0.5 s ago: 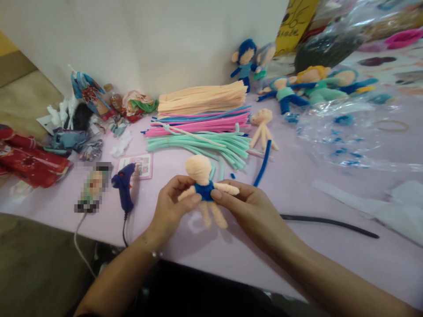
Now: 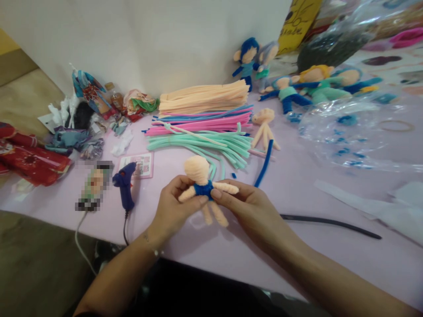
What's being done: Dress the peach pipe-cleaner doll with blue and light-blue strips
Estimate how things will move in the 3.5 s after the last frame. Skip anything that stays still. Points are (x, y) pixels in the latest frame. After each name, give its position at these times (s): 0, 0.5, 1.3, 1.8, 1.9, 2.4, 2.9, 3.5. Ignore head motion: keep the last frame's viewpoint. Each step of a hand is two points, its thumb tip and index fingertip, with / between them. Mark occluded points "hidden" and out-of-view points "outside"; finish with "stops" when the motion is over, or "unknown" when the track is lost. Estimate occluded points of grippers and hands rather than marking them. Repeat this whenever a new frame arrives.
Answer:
peach pipe-cleaner doll with blue top: (203, 189) (203, 190) (182, 175) (188, 177) (187, 177) (189, 177) (189, 180) (189, 181)
dark blue pipe-cleaner strip: (266, 164) (266, 164) (266, 164) (275, 167) (274, 162) (200, 226) (197, 227) (195, 223)
left hand: (207, 196)/(198, 186) (198, 185)/(198, 183) (183, 173)/(177, 169) (183, 171)/(182, 171) (183, 172)/(182, 171) (187, 178)/(185, 171) (192, 180)/(184, 174) (190, 179)/(181, 174)
right hand: (207, 188)/(205, 190) (208, 186)/(203, 186) (222, 181)/(216, 162) (273, 155)/(274, 165) (265, 154)/(266, 164) (197, 201)/(209, 217) (193, 203)/(212, 217) (194, 205)/(210, 219)

